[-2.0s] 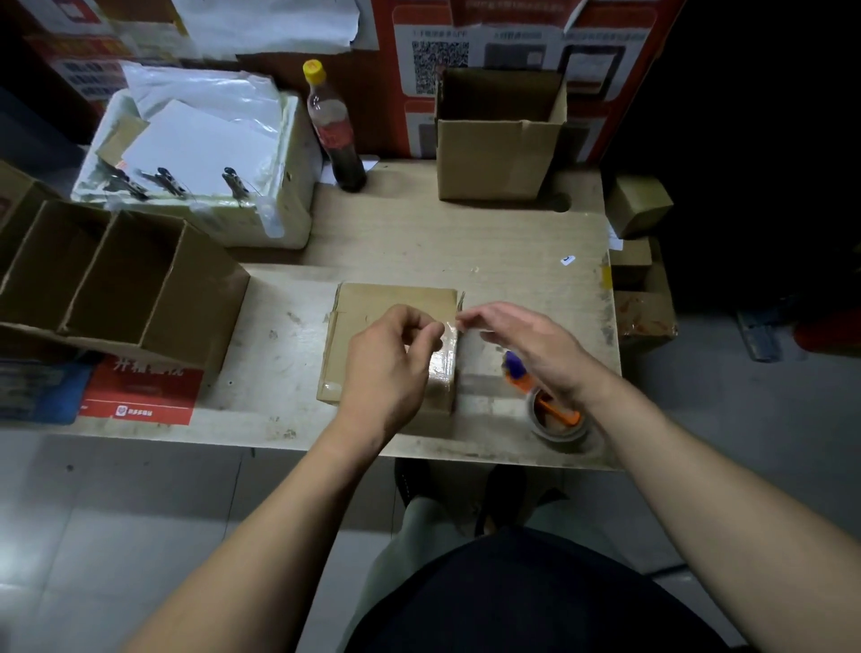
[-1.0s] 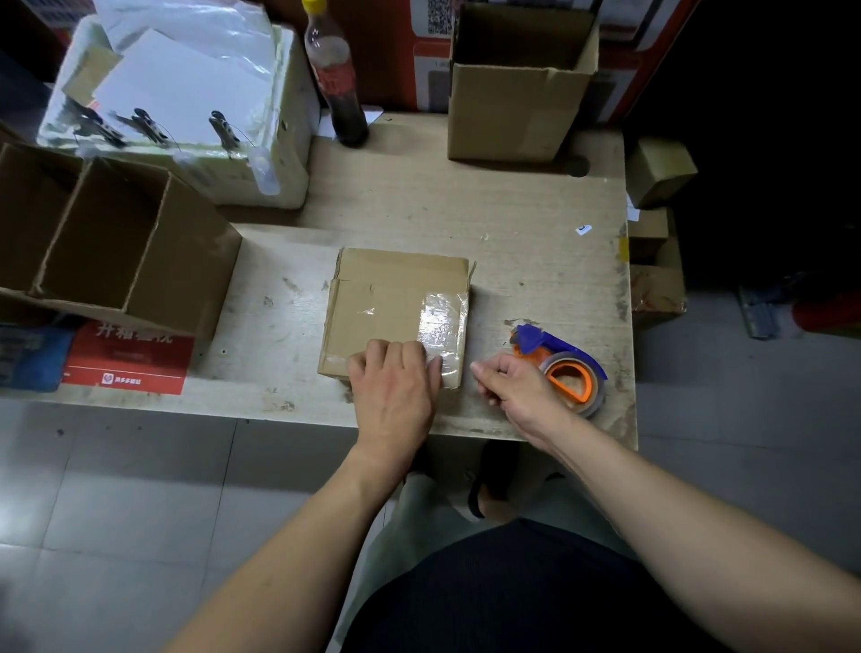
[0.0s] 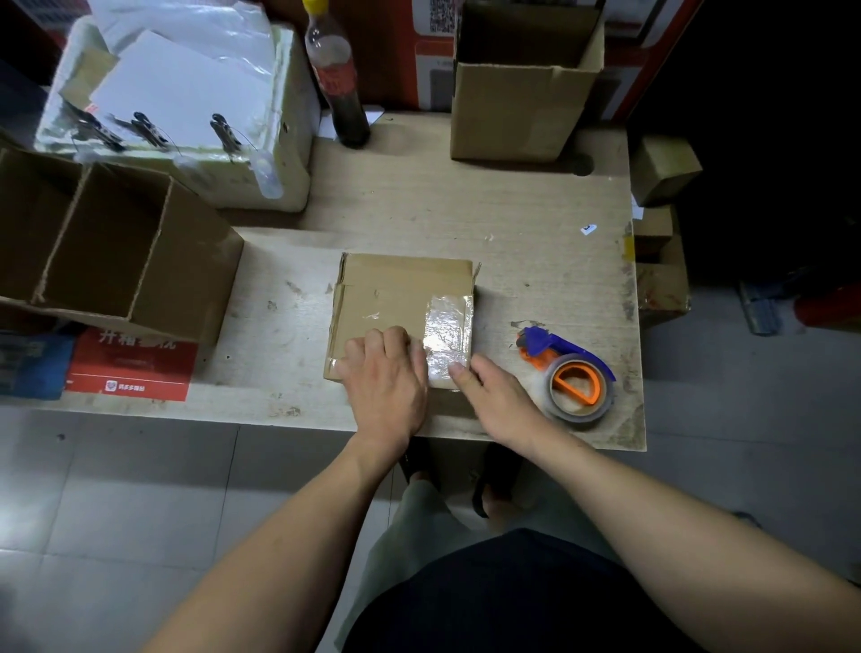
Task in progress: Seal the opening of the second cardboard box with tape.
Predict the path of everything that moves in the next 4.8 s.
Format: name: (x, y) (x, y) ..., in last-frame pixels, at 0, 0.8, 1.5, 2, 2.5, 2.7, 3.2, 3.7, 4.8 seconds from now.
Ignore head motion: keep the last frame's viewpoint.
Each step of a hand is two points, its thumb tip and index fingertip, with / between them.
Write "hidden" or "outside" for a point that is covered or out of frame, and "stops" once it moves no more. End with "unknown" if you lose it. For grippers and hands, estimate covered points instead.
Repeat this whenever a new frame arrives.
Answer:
brown cardboard box: (402, 320) (402, 323) (398, 325) (404, 326) (445, 309) (458, 315) (468, 312) stops
left hand: (418, 342)/(398, 351) (417, 345)/(399, 351) (400, 350)/(398, 356) (350, 353)/(345, 367) (478, 378)/(438, 355) (503, 382)/(456, 354) (519, 382)/(469, 350) (520, 380)/(477, 350) (530, 388)/(479, 359)
right hand: (450, 364)/(461, 388) (459, 313)/(477, 336) (445, 389)/(464, 412) (459, 346)/(468, 340) (485, 338)/(484, 336) (494, 278)/(498, 300) (505, 285)/(502, 314) (503, 304)/(517, 331) (504, 332)/(524, 357)

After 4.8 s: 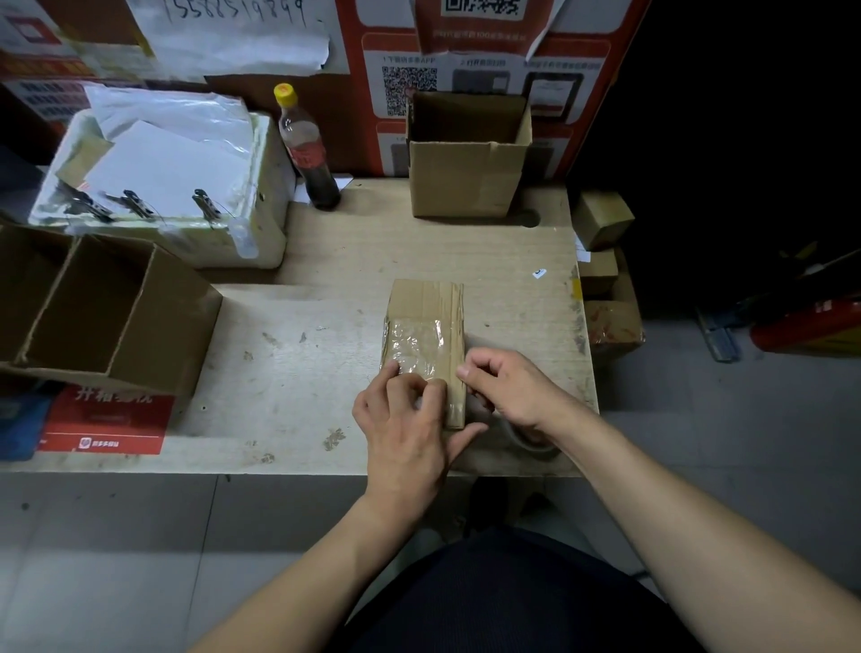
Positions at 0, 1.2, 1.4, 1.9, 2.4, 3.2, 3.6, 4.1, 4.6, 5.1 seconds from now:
brown cardboard box: (424, 351) (425, 345) (422, 338) (417, 346) (398, 340) (406, 356) stops
blue and orange tape dispenser: (527, 438) (527, 438) (527, 438) (527, 438) (523, 406) (526, 354) (570, 366) (521, 411) (519, 403) (519, 403)
left hand: (481, 418)/(435, 394) (459, 412)/(411, 368) (414, 374)/(386, 346) (393, 370)/(394, 355) (368, 365)/(369, 347) (468, 322)/(464, 338) (406, 309)/(405, 325) (465, 299)/(457, 316) (421, 291)/(418, 310) (420, 300)/(419, 316)
right hand: (457, 368)/(475, 389) (441, 354)/(470, 369) (448, 346)/(472, 360) (448, 350)/(464, 373) (533, 400)/(535, 387) (550, 375)/(531, 301) (592, 377)/(571, 320) (524, 407)/(508, 369) (469, 336)/(468, 335) (455, 332)/(446, 336)

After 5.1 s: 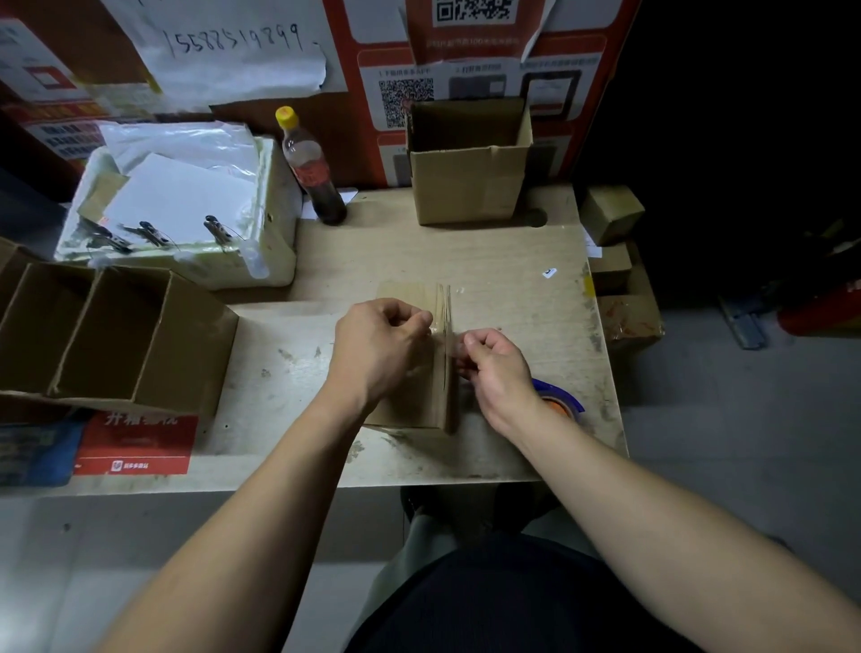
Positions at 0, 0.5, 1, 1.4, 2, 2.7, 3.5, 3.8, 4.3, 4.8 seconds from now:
brown cardboard box: (417, 366) (411, 361) (412, 357) (412, 354) stops
blue and orange tape dispenser: (557, 401) (557, 401) (557, 401) (557, 401) (557, 401) (557, 401) (557, 401) (520, 414) (529, 386) (552, 369)
left hand: (428, 311)/(428, 326) (417, 314)/(418, 326) (411, 317)/(400, 325) (417, 322)/(395, 329) (411, 322)/(365, 333) (386, 319)/(371, 331) (418, 335)/(376, 333) (401, 331)/(377, 334) (418, 326)/(375, 308) (485, 326)/(481, 356)
right hand: (466, 339)/(457, 343) (432, 354)/(433, 309) (430, 358)/(435, 313) (441, 327)/(435, 311) (443, 325)/(449, 308) (430, 325)/(450, 346) (425, 349)/(448, 372) (511, 376)/(505, 357) (539, 386)/(552, 353) (575, 398)/(558, 317)

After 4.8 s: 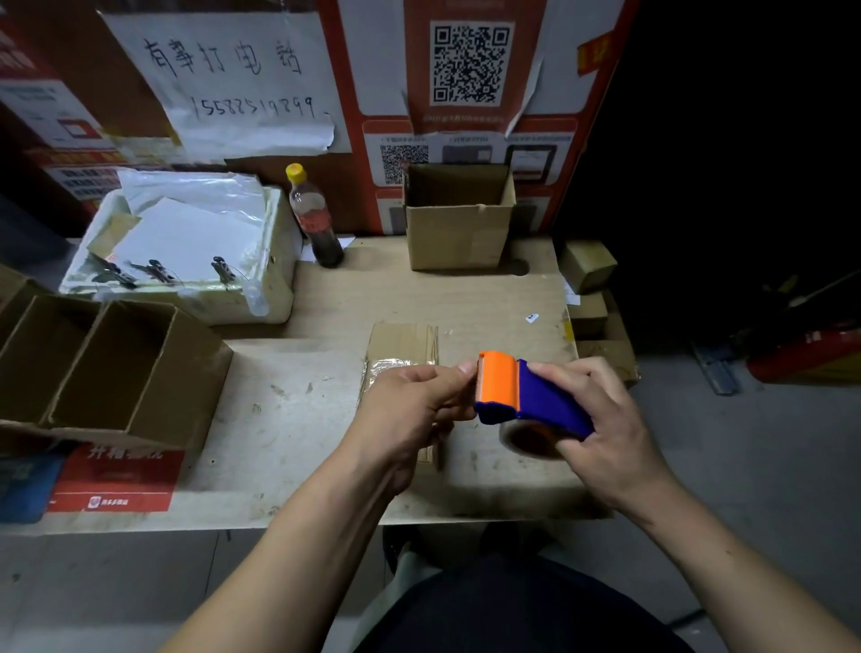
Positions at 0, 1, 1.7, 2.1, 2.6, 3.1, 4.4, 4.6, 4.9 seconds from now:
brown cardboard box: (402, 364) (402, 364) (402, 364) (402, 364) (393, 381) (391, 382) (394, 386) stops
blue and orange tape dispenser: (530, 401) (524, 458) (509, 451) (509, 451) (509, 451) (509, 451) (509, 451) (509, 451) (487, 457)
left hand: (473, 364)/(469, 391) (469, 333)/(468, 340) (413, 377)/(403, 393) (406, 378)/(394, 394) (399, 381)/(389, 398) (390, 385)/(381, 408) (379, 380)/(367, 400) (413, 386)/(378, 397) (394, 386)/(373, 398)
right hand: (555, 434)/(537, 358) (522, 452)/(511, 420) (466, 399)/(466, 407) (453, 395)/(446, 405) (425, 404)/(433, 401) (427, 405)/(434, 414) (413, 415)/(438, 435) (421, 403)/(436, 428) (512, 437)/(503, 408)

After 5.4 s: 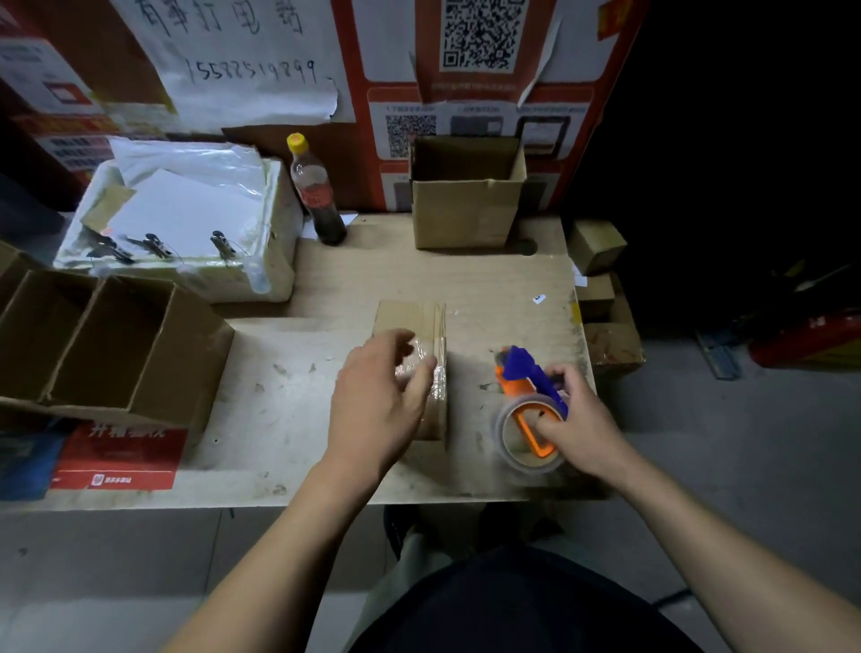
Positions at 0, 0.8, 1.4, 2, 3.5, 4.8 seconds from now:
brown cardboard box: (412, 366) (412, 366) (412, 366) (412, 366) (402, 369) (389, 353)
blue and orange tape dispenser: (530, 409) (563, 385) (534, 436) (531, 447) stops
left hand: (428, 356)/(411, 337) (427, 335)/(432, 357) (471, 336)/(468, 349) (425, 377)/(419, 389) (397, 391)/(363, 370) (314, 370)/(335, 377)
right hand: (534, 421)/(539, 379) (579, 406)/(561, 343) (529, 428)/(518, 397) (468, 422)/(474, 416) (430, 390)/(432, 426) (435, 385)/(440, 396)

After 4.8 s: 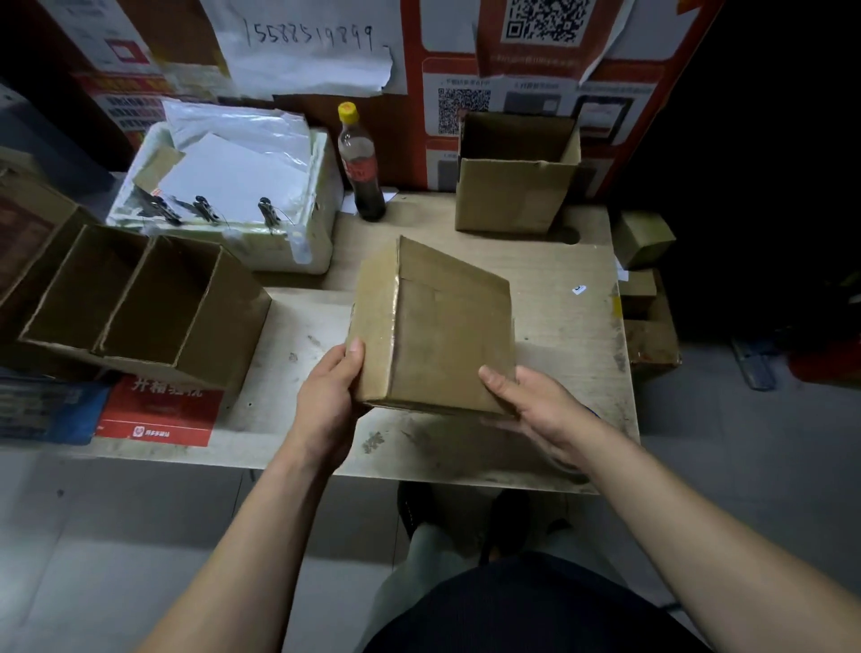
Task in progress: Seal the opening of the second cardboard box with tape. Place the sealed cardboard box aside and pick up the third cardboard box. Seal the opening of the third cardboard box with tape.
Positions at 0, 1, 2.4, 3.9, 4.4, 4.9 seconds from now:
brown cardboard box: (433, 330) (431, 344) (517, 224) stops
brown cardboard box: (183, 311) (183, 311) (183, 311) (354, 347) (396, 351) (400, 355)
left hand: (358, 341)/(377, 350) (394, 408)/(383, 360) (391, 387)/(393, 376) (333, 369)/(320, 323) (415, 387)/(365, 325) (405, 353)/(374, 329)
right hand: (479, 366)/(478, 378) (478, 411)/(484, 366) (495, 360)/(484, 361) (414, 342)/(417, 339) (432, 353)/(439, 364) (433, 342)/(435, 360)

